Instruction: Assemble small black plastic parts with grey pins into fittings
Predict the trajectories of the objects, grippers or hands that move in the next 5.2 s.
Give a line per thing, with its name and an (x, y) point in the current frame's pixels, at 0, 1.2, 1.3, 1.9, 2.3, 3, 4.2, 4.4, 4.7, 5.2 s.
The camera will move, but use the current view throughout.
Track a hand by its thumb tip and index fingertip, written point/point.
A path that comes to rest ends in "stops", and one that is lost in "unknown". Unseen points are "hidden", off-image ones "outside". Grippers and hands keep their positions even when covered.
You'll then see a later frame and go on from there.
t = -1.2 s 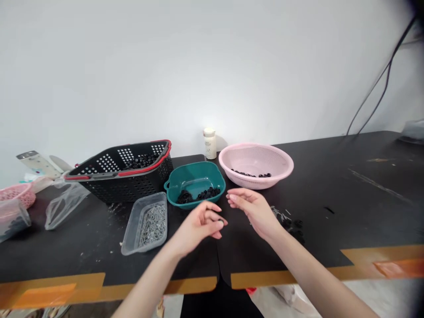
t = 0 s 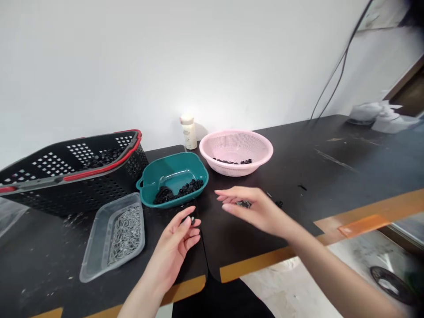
black plastic wheel piece: (192, 220) (191, 247) (190, 248) (189, 255) (189, 255) (186, 259) (173, 281) (179, 278) (180, 289) (178, 295)
black plastic wheel piece: hidden (192, 241) (190, 242) (189, 253) (192, 255) (189, 260) (177, 286) (185, 282) (185, 296) (186, 297)
left hand: (193, 218)/(193, 209) (194, 249)/(190, 246) (194, 250)/(191, 246) (193, 257)/(188, 260) (192, 256)/(185, 263) (186, 260)/(184, 264) (184, 298)/(173, 270) (191, 292)/(188, 266) (185, 314)/(196, 264) (193, 291)/(190, 283)
right hand: (225, 208)/(215, 192) (198, 246)/(183, 235) (197, 248)/(180, 238) (191, 264)/(186, 248) (193, 263)/(187, 254) (189, 264)/(182, 256) (179, 292)/(176, 273) (188, 283)/(187, 259) (190, 299)/(193, 278) (185, 304)/(184, 298)

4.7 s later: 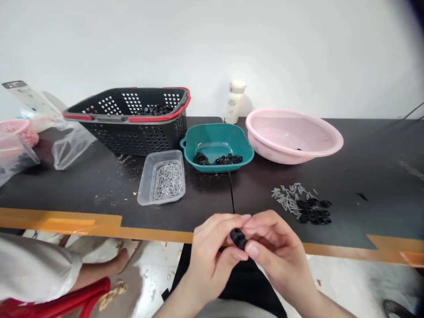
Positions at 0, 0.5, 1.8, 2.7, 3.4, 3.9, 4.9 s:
black plastic wheel piece: (236, 235) (234, 239) (233, 240) (236, 236) (238, 240) (234, 237) (237, 254)
black plastic wheel piece: (241, 242) (242, 243) (238, 243) (240, 238) (242, 243) (241, 240) (243, 260)
left hand: (248, 255)/(253, 222) (250, 241)/(242, 234) (219, 224)/(231, 260) (225, 220)/(234, 254) (229, 236)/(237, 255) (232, 241)/(237, 254) (249, 255)/(239, 279)
right hand: (245, 246)/(249, 231) (241, 247)/(243, 243) (243, 253)/(235, 245) (241, 245)/(238, 248) (243, 248)/(236, 225) (244, 244)/(235, 227) (245, 260)/(223, 241)

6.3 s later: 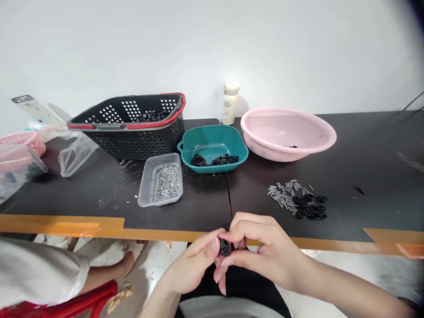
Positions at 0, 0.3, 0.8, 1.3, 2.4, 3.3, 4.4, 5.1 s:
black plastic wheel piece: (224, 246) (226, 251) (225, 234) (232, 232) (229, 249) (227, 239) (223, 248) hidden
black plastic wheel piece: (226, 251) (228, 255) (227, 239) (236, 236) (234, 254) (233, 243) hidden hidden
left hand: (217, 236)/(234, 253) (219, 245)/(242, 261) (219, 226)/(240, 240) (225, 225)/(232, 248) (234, 266)/(246, 236) (228, 249)/(237, 224) (228, 253)/(230, 238) (220, 158)/(216, 156)
right hand: (223, 258)/(228, 257) (223, 266)/(243, 265) (225, 251)/(219, 230) (236, 241)/(232, 246) (237, 257)/(224, 250) (230, 246)/(226, 239) (223, 250)/(223, 256) (211, 200)/(206, 194)

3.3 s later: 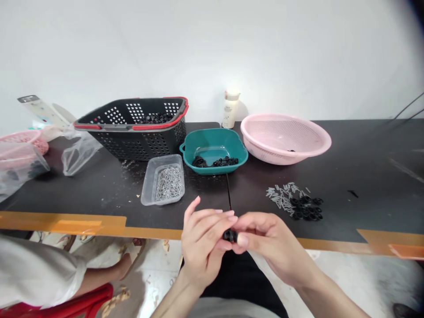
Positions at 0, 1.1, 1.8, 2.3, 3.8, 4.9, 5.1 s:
black plastic wheel piece: (228, 235) (223, 245) hidden hidden (209, 197) stops
black plastic wheel piece: hidden hidden hidden hidden (220, 205) (226, 211) (224, 205)
left hand: (229, 243)/(238, 220) (229, 250)/(230, 236) (221, 160)/(216, 158) (223, 154)/(219, 155) (220, 208)/(219, 202) (226, 212)/(224, 208) (224, 208)/(224, 203)
right hand: (231, 241)/(227, 235) (224, 246)/(223, 253) (212, 200)/(207, 194) (300, 179)/(294, 179) (226, 202)/(220, 204) (233, 214)/(228, 198) (281, 196)/(280, 191)

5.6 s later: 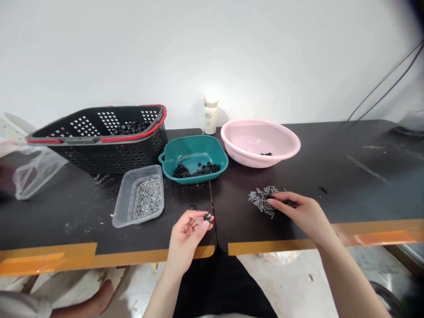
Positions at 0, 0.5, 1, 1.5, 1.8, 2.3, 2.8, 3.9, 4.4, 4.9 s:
black plastic wheel piece: (207, 216) (222, 227) (226, 228) (227, 234) (227, 236) (223, 237) (219, 231) (215, 233) (213, 234) (214, 237)
small grey pin: (209, 216) (228, 224) hidden hidden hidden hidden hidden hidden hidden hidden
black plastic wheel piece: (270, 197) (241, 217) (232, 223) (233, 230) (233, 233) (227, 237) (223, 231) (222, 236) (221, 238) (219, 241)
left hand: (207, 220)/(207, 214) (223, 234)/(224, 224) (225, 235)/(230, 226) (224, 241)/(231, 232) (224, 243)/(231, 235) (223, 241)/(223, 239) (221, 236)/(223, 223) (217, 239)/(213, 226) (216, 238)/(210, 233) (211, 237)/(211, 241)
right hand: (269, 201)/(271, 198) (246, 223)/(242, 214) (233, 232)/(234, 221) (231, 244)/(237, 227) (227, 247)/(235, 230) (225, 256)/(222, 234) (222, 236)/(220, 228) (222, 242)/(223, 237) (222, 243)/(221, 238) (217, 250)/(223, 240)

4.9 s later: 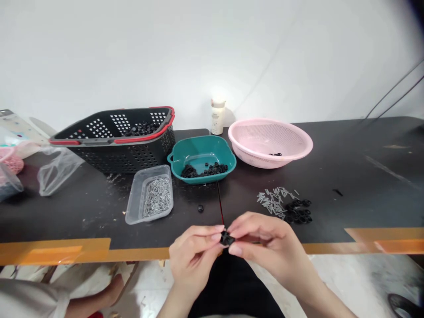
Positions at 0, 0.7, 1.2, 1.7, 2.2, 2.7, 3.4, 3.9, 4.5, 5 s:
black plastic wheel piece: (224, 237) (225, 233) (232, 232) (234, 227) (235, 225) (235, 226) (236, 228) (237, 220) (249, 214) (253, 221)
small grey pin: hidden (228, 237) (235, 236) (238, 228) hidden hidden hidden hidden (269, 220) hidden
black plastic wheel piece: (229, 240) (241, 236) (245, 232) (245, 220) (245, 222) (244, 222) (241, 225) (242, 221) (276, 221) (271, 223)
left hand: (221, 237)/(221, 241) (230, 236)/(224, 228) (233, 238)/(229, 228) (235, 231)/(237, 221) (238, 232)/(239, 221) (236, 232)/(238, 221) (241, 234)/(240, 223) (240, 226)/(245, 215) (248, 219)/(250, 206) (250, 224)/(254, 211)
right hand: (228, 250)/(234, 240) (238, 243)/(239, 237) (244, 235)/(247, 230) (250, 219)/(243, 218) (248, 221)/(243, 219) (247, 223)/(243, 219) (243, 224)/(240, 225) (249, 221)/(239, 216) (280, 224)/(274, 215) (271, 229)/(269, 223)

